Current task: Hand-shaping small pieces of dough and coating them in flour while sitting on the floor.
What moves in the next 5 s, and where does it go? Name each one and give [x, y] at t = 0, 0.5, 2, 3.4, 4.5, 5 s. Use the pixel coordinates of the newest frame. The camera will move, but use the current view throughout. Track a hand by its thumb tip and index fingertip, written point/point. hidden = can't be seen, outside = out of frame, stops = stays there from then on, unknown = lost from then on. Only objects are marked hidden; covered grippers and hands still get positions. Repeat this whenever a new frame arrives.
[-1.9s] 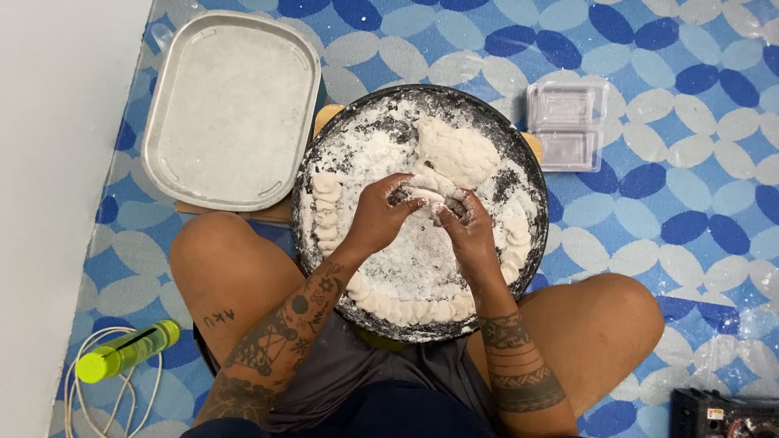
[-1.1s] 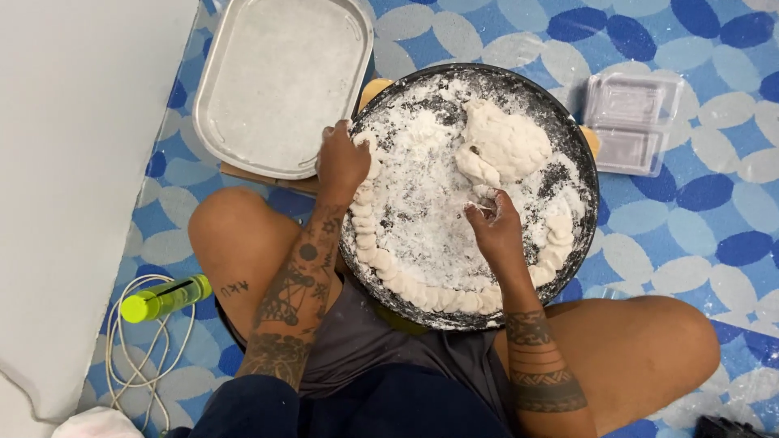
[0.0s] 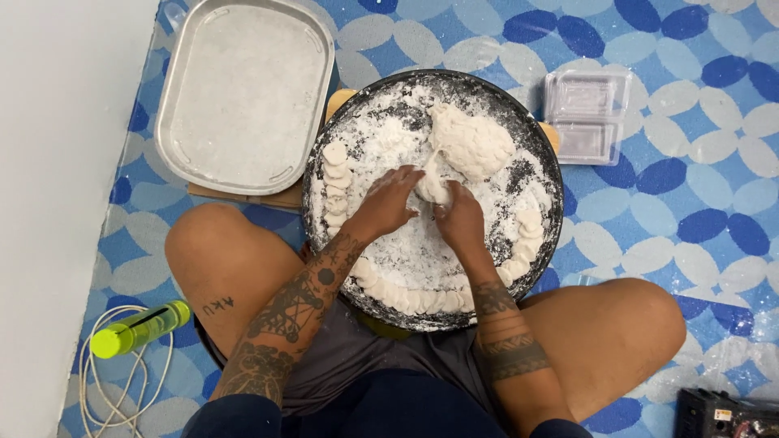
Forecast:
palm-sized lump of dough: [433, 185] [450, 192] [479, 191] [487, 194] [454, 214] [429, 210]
left hand: [415, 214]/[422, 173] [438, 220]/[447, 185] [373, 163]/[367, 140] [428, 215]/[418, 188] [440, 222]/[443, 219] [417, 226]/[419, 209]
right hand: [437, 209]/[446, 185] [471, 201]/[470, 205] [502, 180]/[494, 186] [459, 213]/[485, 219] [463, 235]/[463, 223] [580, 217]/[593, 206]

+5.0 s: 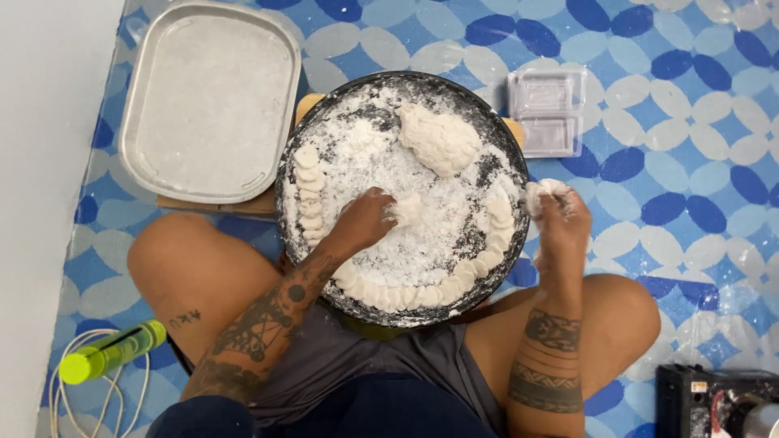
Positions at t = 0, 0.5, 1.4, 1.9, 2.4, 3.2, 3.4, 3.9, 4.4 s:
palm-sized lump of dough: [407, 209] [414, 218] [416, 187] [387, 190] stops
left hand: [393, 222]/[394, 206] [425, 243]/[426, 203] [401, 177]/[407, 170] [298, 103]/[294, 104] [263, 109]/[271, 106] [348, 136]/[339, 128] stops
right hand: [545, 200]/[557, 191] [462, 224]/[458, 221] [411, 210]/[429, 179] [468, 176]/[481, 168] [380, 154]/[394, 135] [384, 161]/[390, 149] [383, 165]/[390, 147] [395, 163]/[402, 137] [401, 160]/[403, 138]

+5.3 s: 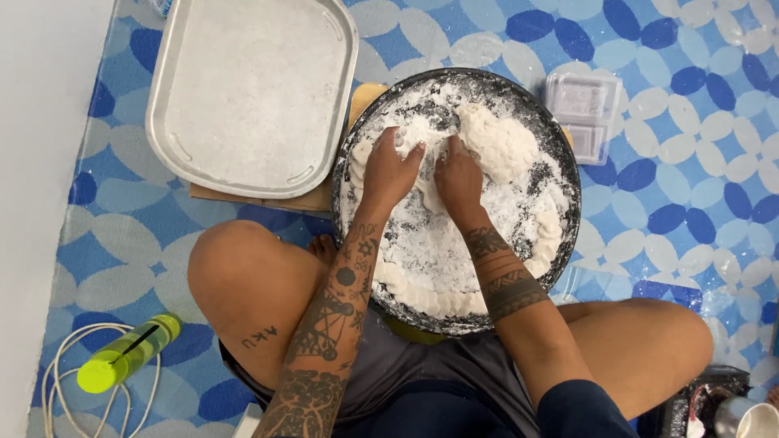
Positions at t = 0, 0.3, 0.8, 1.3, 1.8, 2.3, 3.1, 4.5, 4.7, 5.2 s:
small flour-coated dough disc: hidden hidden hidden hidden [496, 198] [492, 208] [497, 198] [509, 212] [506, 211] [503, 204]
left hand: [421, 145]/[400, 132] [423, 145]/[401, 132] [422, 148]/[401, 135] [437, 162]/[411, 143] [495, 211]/[490, 191] [485, 213]/[477, 201] [489, 205]/[482, 190] [504, 225]/[510, 205] [494, 217]/[497, 206] [502, 221]/[493, 194]
right hand: [439, 160]/[448, 146] [435, 168]/[441, 154] [456, 164]/[452, 142] [442, 173]/[459, 146] [507, 212]/[503, 196] [507, 224]/[511, 213] [509, 208]/[507, 195] [531, 198]/[519, 191] [528, 200]/[518, 203] [512, 209]/[526, 189]

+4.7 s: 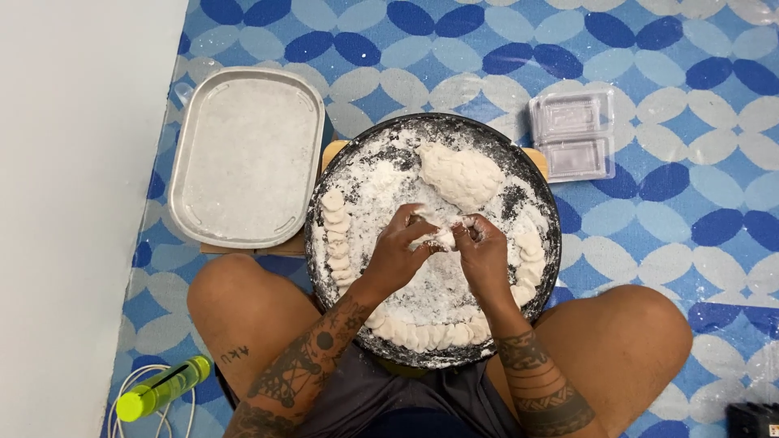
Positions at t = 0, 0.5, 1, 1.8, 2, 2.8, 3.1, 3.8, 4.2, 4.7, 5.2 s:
small flour-coated dough disc: [442, 237] [439, 231] [438, 225] [432, 228] [432, 233] [436, 223] [443, 219] [433, 225] [425, 232] [428, 228] [436, 227]
left hand: [434, 244]/[436, 234] [441, 248]/[433, 223] [432, 231]/[428, 225] [428, 236]/[418, 229] [431, 242]/[423, 239] [427, 224]/[422, 227] [434, 236]/[424, 212] [431, 237]/[417, 207] [425, 230]/[421, 225] [421, 228]/[416, 217] [433, 242]/[427, 223]
right hand: [456, 224]/[451, 228] [444, 235]/[455, 214] [447, 235]/[445, 221] [438, 243]/[445, 223] [445, 244]/[440, 238] [442, 237]/[444, 219] [461, 239]/[480, 207] [442, 235]/[451, 209] [419, 259]/[451, 212] [436, 245]/[449, 217] [446, 235]/[452, 222]

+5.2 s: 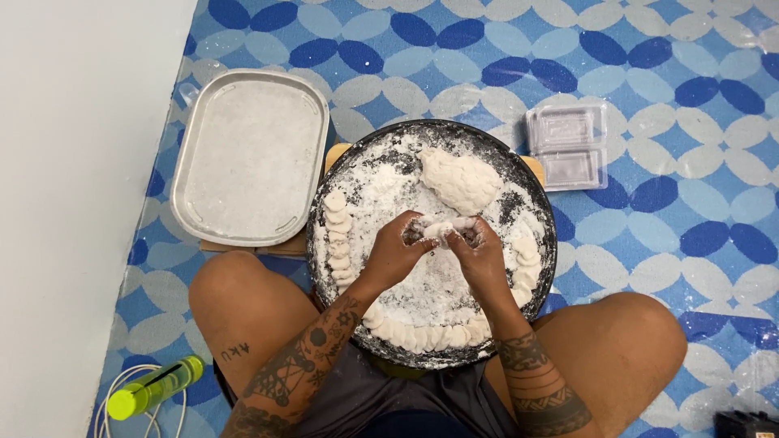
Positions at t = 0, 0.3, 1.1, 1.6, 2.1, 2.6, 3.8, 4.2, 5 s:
left hand: [436, 242]/[430, 223] [439, 250]/[429, 229] [422, 225]/[419, 212] [429, 228]/[432, 219] [432, 229]/[435, 219] [439, 236]/[436, 224] [448, 249]/[437, 222] [436, 242]/[433, 221] [449, 249]/[450, 225]

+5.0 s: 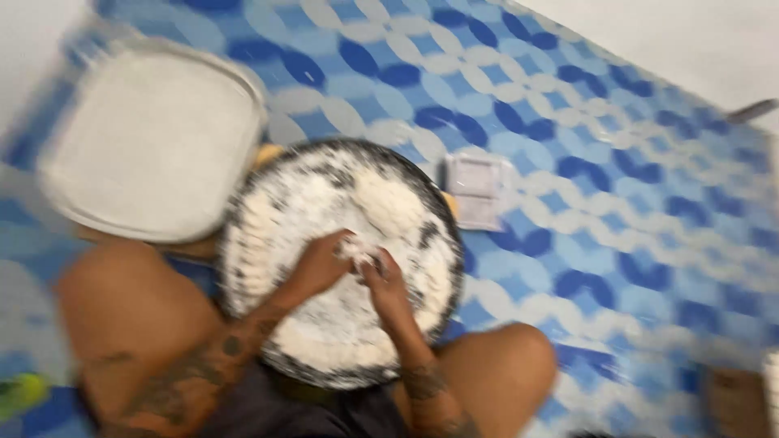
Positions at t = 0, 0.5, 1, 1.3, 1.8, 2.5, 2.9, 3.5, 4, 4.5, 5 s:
palm-sized lump of dough: hidden hidden [340, 244] [340, 244] [329, 237] [328, 249] [342, 267] [371, 291] [354, 278] [350, 252] [349, 248]
small flour-coated dough disc: [359, 253] [377, 284] [346, 290] [341, 285] [260, 179] [251, 181] [252, 183] [259, 189] [261, 182] stops
left hand: [358, 267]/[361, 244] [381, 296]/[372, 269] [346, 313]/[331, 274] [330, 293]/[324, 272] [264, 188]/[257, 172] [267, 212]/[249, 175] [253, 192]/[240, 178] [263, 212]/[258, 192] [336, 293]/[348, 246] [343, 266]/[343, 239] [337, 246]/[340, 242]
right hand: [362, 263]/[362, 251] [371, 284]/[375, 274] [350, 300]/[355, 288] [352, 302]/[349, 283] [325, 274]/[338, 246] [317, 267]/[337, 250] [332, 290]/[349, 268] [361, 321]/[382, 285] [353, 296]/[355, 260] [349, 257]/[352, 239] [347, 255]/[343, 258]

